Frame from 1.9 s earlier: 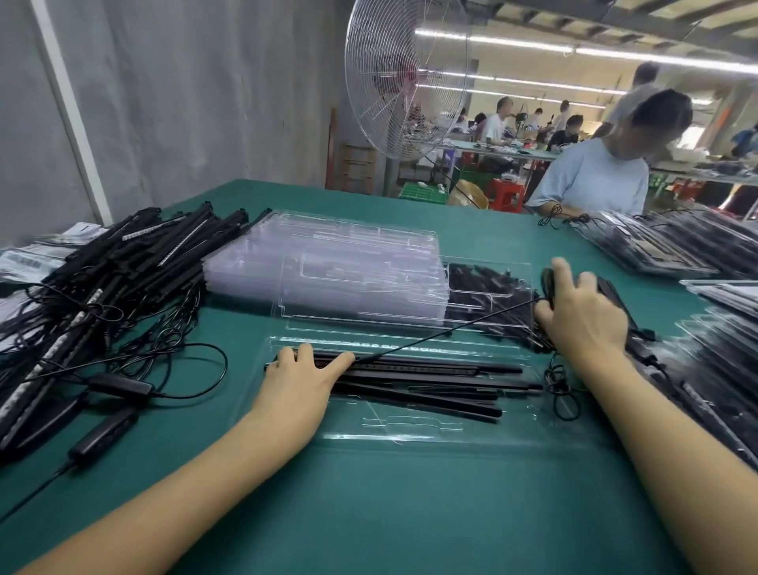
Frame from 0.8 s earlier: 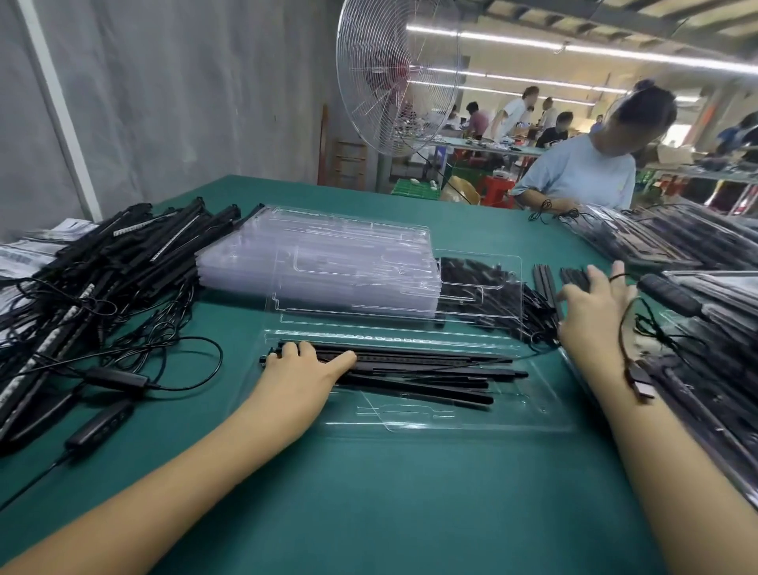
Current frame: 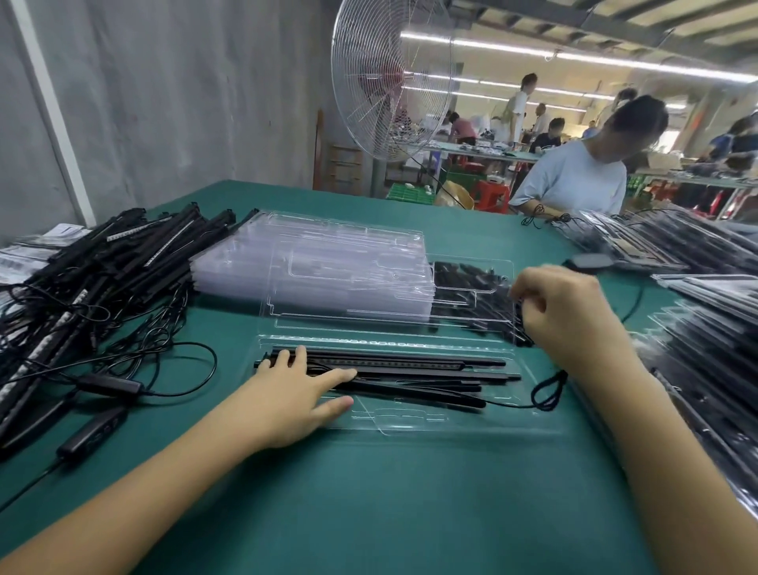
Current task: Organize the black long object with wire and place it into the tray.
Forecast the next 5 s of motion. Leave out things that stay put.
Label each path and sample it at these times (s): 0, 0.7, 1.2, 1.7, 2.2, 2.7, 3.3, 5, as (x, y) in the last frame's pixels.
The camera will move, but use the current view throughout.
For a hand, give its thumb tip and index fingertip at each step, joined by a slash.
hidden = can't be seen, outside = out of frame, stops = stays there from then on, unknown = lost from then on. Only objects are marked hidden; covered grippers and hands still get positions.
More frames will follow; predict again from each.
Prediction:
left hand: (349, 396)/(358, 365) (355, 410)/(359, 364) (357, 411)/(360, 364) (358, 412)/(360, 364) (355, 411)/(357, 362) (354, 410)/(358, 362) (339, 362)/(333, 343) (247, 322)/(220, 343)
right hand: (536, 293)/(515, 298) (519, 406)/(515, 411) (538, 326)/(544, 322) (393, 422)/(390, 413) (402, 420)/(397, 416) (396, 412)/(380, 394) (399, 417)/(407, 411) (550, 359)/(494, 340)

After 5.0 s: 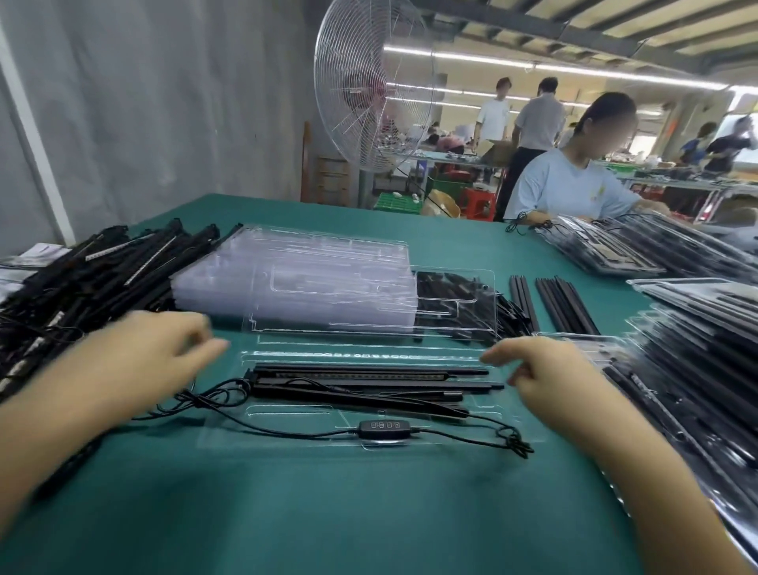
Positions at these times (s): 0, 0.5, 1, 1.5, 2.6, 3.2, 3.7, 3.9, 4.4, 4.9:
black light bar with USB cable and inline switch: (361, 397) (426, 403) (427, 406) (432, 409) (339, 389) (333, 389) (337, 389) (335, 389) (349, 391) (354, 392)
left hand: (226, 341)/(198, 364) (419, 423)/(406, 426) (416, 398)/(412, 399) (417, 399)/(407, 403) (448, 427)/(436, 398) (442, 426)/(442, 416) (460, 420)/(437, 420) (461, 408)/(445, 418) (478, 438)/(462, 417) (470, 426)/(462, 428)
right hand: (528, 368)/(474, 351) (499, 442)/(498, 443) (496, 389)/(498, 386) (489, 396)/(486, 382) (477, 405)/(474, 402) (475, 426)/(471, 425) (495, 417)/(466, 418) (495, 412)/(472, 413) (507, 404)/(492, 402) (497, 405)/(502, 384)

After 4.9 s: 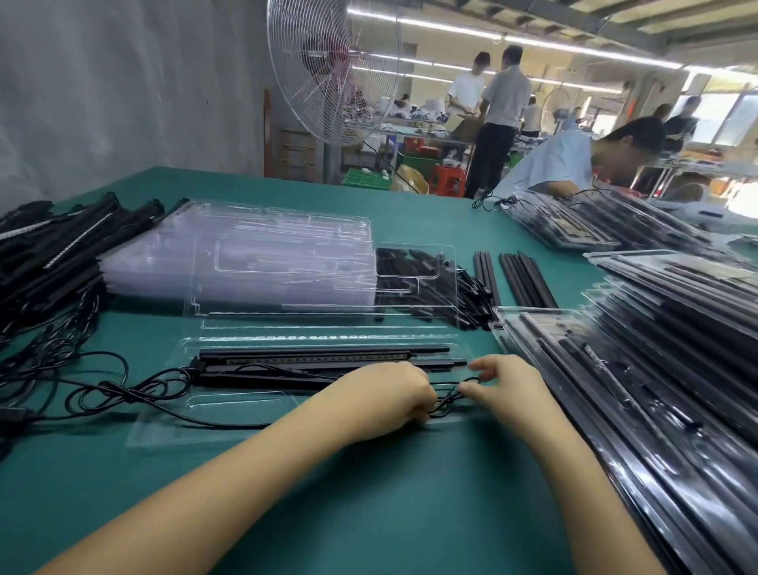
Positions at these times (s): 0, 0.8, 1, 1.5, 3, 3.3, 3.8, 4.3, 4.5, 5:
left hand: (428, 404)/(420, 406) (431, 403)/(432, 342) (431, 403)/(420, 350) (436, 405)/(440, 369) (429, 411)/(418, 363) (428, 412)/(410, 383) (414, 407)/(412, 386) (417, 411)/(422, 408) (413, 409)/(420, 402) (415, 403)/(411, 403)
right hand: (456, 381)/(462, 360) (463, 383)/(455, 359) (467, 385)/(453, 368) (464, 386)/(449, 374) (477, 406)/(467, 392) (471, 397)/(455, 394) (442, 391)/(431, 391) (451, 389)/(427, 395) (426, 394)/(433, 401) (475, 384)/(443, 378)

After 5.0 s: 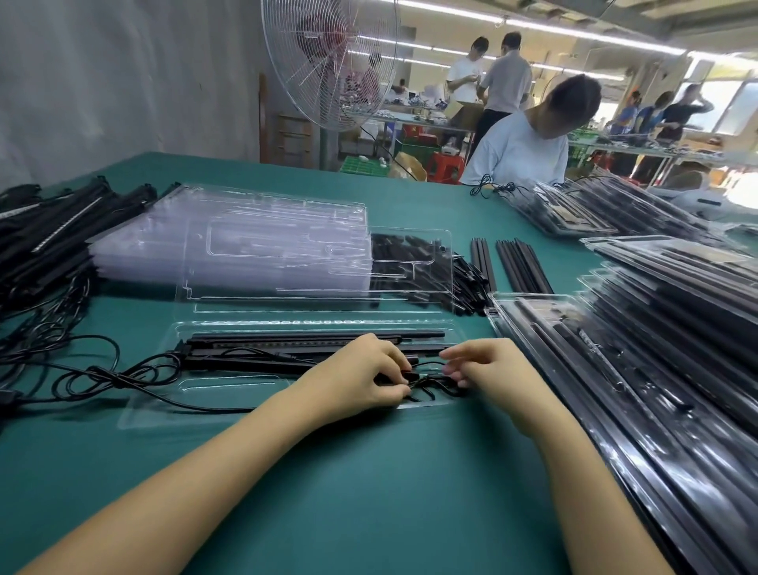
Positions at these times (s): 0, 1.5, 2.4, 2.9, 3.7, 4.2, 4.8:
black light bar with USB cable and inline switch: (302, 363) (290, 362) (319, 367) (320, 367) (322, 365) stops
left hand: (409, 387)/(406, 387) (402, 383)/(394, 376) (260, 354)/(261, 346) (265, 347)/(293, 326) (245, 344)/(305, 329) (335, 388)/(298, 341) (326, 368)/(302, 317)
right hand: (471, 368)/(438, 362) (398, 377)/(390, 363) (394, 371)/(413, 362) (388, 368)/(395, 335) (387, 372)/(405, 344) (428, 345)/(433, 341) (407, 371)/(418, 342)

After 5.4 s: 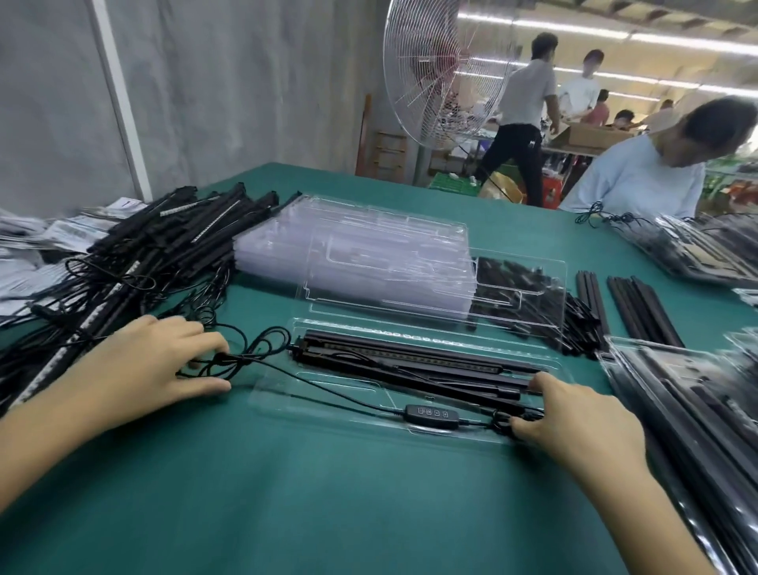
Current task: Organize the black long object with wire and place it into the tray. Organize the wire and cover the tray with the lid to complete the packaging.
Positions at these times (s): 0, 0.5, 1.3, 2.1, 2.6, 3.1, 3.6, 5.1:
black light bar with USB cable and inline switch: (400, 375) (415, 377) (475, 396) (475, 395) (475, 395) (476, 393) (478, 391) (418, 376)
left hand: (236, 373)/(229, 355) (350, 354)/(350, 328) (474, 385)/(469, 381) (474, 380)/(466, 378) (473, 380)/(465, 376) (473, 380)/(466, 376) (474, 378)/(464, 376) (406, 330)/(429, 331)
right hand: (502, 404)/(525, 381) (507, 403)/(533, 383) (508, 405)/(530, 392) (504, 407)/(524, 403) (519, 417)/(524, 412) (515, 425)/(525, 423) (519, 412)/(526, 409) (543, 409)/(544, 388)

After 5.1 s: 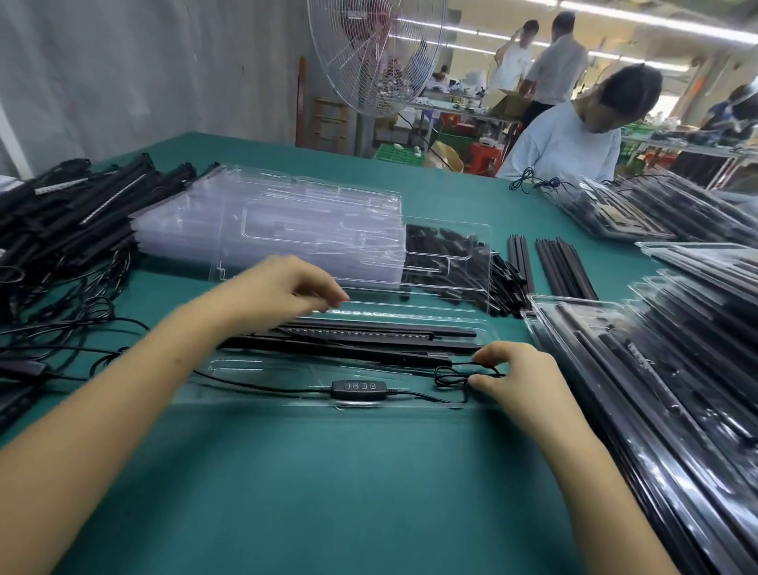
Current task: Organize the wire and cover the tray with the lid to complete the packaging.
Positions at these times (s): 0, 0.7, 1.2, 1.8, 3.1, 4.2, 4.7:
black light bar with USB cable and inline switch: (349, 351) (339, 353) (343, 354) (348, 362) (358, 363) (334, 354) (332, 353)
left hand: (329, 305)/(352, 304) (312, 343)/(312, 345) (301, 337)/(345, 331) (294, 356)/(341, 343) (331, 371)/(347, 323) (447, 406)/(461, 370) (443, 411)/(448, 353)
right hand: (470, 371)/(471, 350) (468, 372)/(469, 346) (468, 374)/(467, 351) (452, 351)/(461, 355) (500, 384)/(475, 366) (504, 394)/(485, 377) (503, 404)/(497, 391)

